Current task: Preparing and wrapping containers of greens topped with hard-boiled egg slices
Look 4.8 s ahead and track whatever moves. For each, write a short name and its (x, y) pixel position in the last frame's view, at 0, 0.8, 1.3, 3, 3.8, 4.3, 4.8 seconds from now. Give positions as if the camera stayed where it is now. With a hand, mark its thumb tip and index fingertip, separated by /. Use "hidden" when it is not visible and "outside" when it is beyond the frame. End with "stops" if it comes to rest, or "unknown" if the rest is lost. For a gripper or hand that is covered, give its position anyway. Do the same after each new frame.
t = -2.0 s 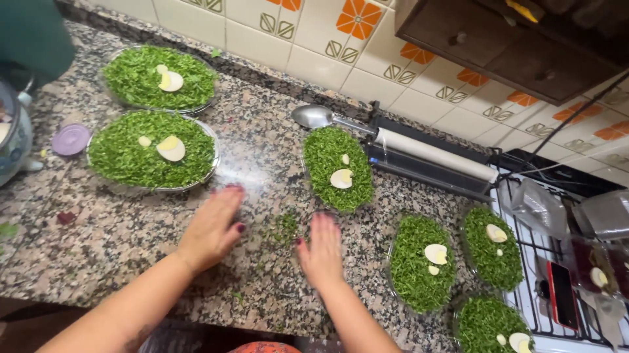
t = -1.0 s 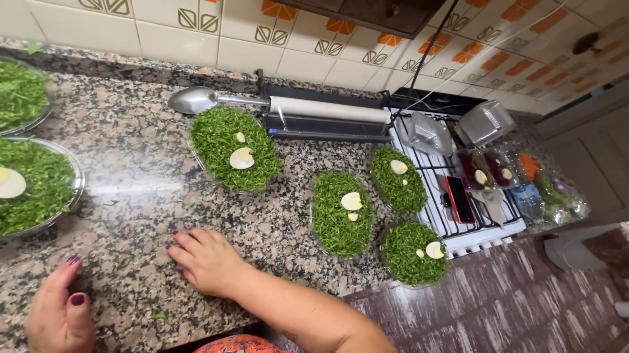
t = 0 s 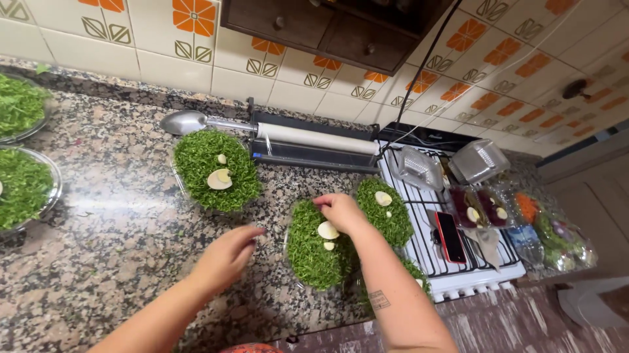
oval container of greens with egg: (316, 245) (317, 240) (252, 275) (49, 277) stops
hard-boiled egg slice: (219, 179) (219, 179) (219, 179) (219, 179) (219, 179) (219, 179) (104, 173)
left hand: (253, 244)/(265, 230) (280, 236)/(280, 220) (202, 293)/(203, 289) outside outside (25, 189)/(39, 171) (87, 179)/(84, 159)
right hand: (323, 209)/(312, 203) (341, 206)/(334, 197) (290, 237)/(280, 225) (279, 202)/(312, 196) (283, 229)/(277, 225) (115, 160)/(98, 154) (138, 164)/(125, 157)

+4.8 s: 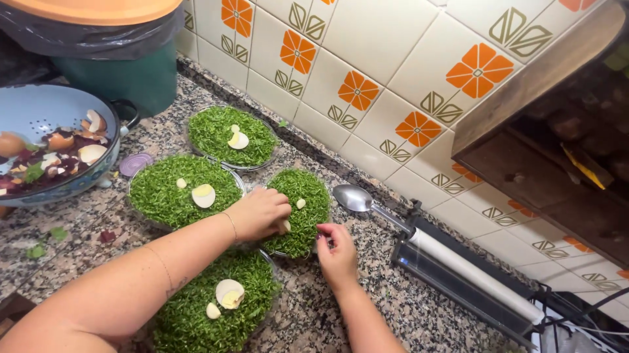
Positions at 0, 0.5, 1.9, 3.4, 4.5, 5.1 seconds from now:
oval container of greens with egg: outside outside outside outside (264, 297) (229, 287)
left hand: (276, 230)/(283, 216) (293, 210)/(291, 206) (370, 204)/(361, 193) outside outside outside
right hand: (318, 239)/(313, 230) (289, 233)/(302, 215) (364, 349)/(362, 337) outside outside outside

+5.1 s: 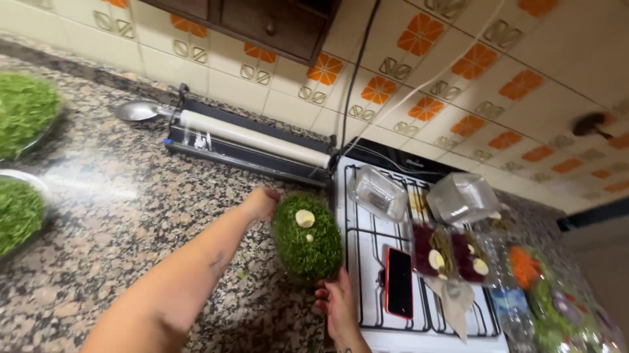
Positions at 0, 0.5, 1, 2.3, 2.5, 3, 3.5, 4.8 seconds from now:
small oval container of greens with egg: (307, 236) (224, 242) (219, 243) (227, 241) stops
sheet of clear plastic wrap: hidden hidden hidden (257, 112) (262, 90) (262, 56) (209, 243) (217, 260)
left hand: (271, 207)/(283, 206) (166, 257)/(164, 249) (176, 239)/(173, 206) (198, 78)/(198, 81) (193, 41)/(196, 53) outside (66, 329)/(59, 342) outside/(108, 350)
right hand: (327, 284)/(340, 265) (281, 249)/(278, 227) (243, 253)/(264, 215) (323, 119)/(325, 111) (334, 95)/(339, 81) (402, 52)/(408, 33) unknown

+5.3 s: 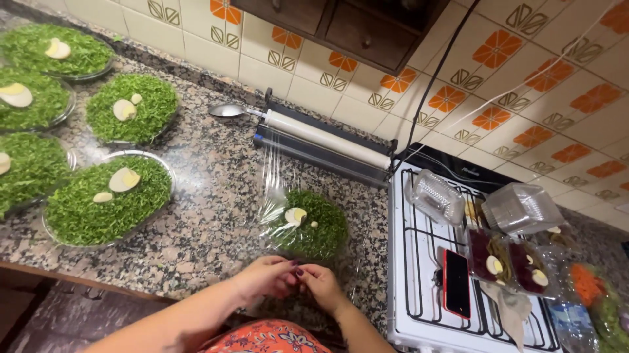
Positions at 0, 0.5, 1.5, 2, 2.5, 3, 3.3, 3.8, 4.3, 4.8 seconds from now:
small oval container of greens with egg: (306, 226) (310, 224) (313, 216) (309, 219) (309, 219) (309, 219) (309, 219) (309, 219) (308, 215) (297, 245)
sheet of clear plastic wrap: (310, 216) (317, 206) (321, 198) (316, 197) (308, 206) (310, 204) (312, 211) (315, 205) (310, 206) (298, 230)
blue slide cutter tab: (258, 137) (258, 137) (258, 137) (258, 137) (258, 137) (278, 139) (342, 160) (383, 184) stops
left hand: (292, 265)/(294, 269) (304, 242)/(301, 251) (293, 228)/(282, 217) (262, 193)/(255, 195) (261, 154)/(264, 159) (261, 152)/(263, 158) (260, 156)/(261, 160) (268, 145)/(269, 158) (289, 158)/(291, 167) (283, 168)/(284, 182)
right hand: (299, 274)/(293, 271) (315, 255)/(311, 259) (336, 248)/(337, 243) (349, 240)/(352, 249) (278, 155)/(270, 143) (289, 153)/(278, 136) (351, 175)/(341, 156) (375, 201)/(365, 207) (346, 179)/(344, 185) (332, 237)/(323, 241)

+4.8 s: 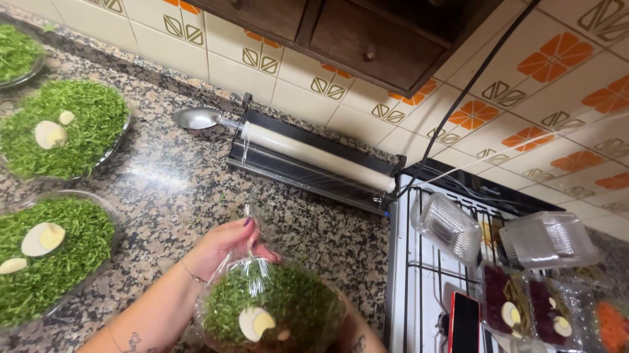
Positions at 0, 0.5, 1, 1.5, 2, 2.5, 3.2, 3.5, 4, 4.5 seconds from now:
small oval container of greens with egg: (272, 309) outside outside outside outside outside outside outside outside outside
sheet of clear plastic wrap: (272, 296) outside outside (260, 350) outside outside outside outside outside outside
left hand: (253, 222)/(254, 241) (243, 285)/(236, 311) (250, 308)/(241, 336) (260, 276)/(250, 295) outside/(216, 344) (232, 329)/(284, 321) (213, 298)/(231, 287) (202, 329)/(221, 334) (210, 329)/(204, 303) (235, 347)/(222, 309)

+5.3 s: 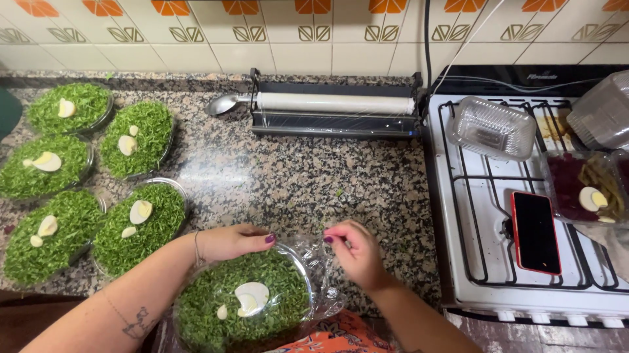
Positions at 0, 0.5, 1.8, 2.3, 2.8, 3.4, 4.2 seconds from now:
small oval container of greens with egg: (244, 299) (245, 297) (233, 289) (265, 269) (274, 278) (333, 294) (323, 238)
sheet of clear plastic wrap: (260, 292) (261, 290) (245, 284) (268, 265) (278, 273) (333, 292) (324, 232)
left hand: (273, 239)/(270, 233) (270, 232)/(268, 239) (251, 230)/(244, 224) (244, 216)/(260, 229) (262, 221)/(276, 237) (356, 200)/(346, 222) (267, 208)/(312, 210)
right hand: (334, 237)/(329, 238) (316, 249)/(316, 243) (315, 234)/(299, 260) (299, 232)/(294, 225) (336, 244)/(314, 235) (387, 255)/(357, 253) (338, 314)/(330, 278)

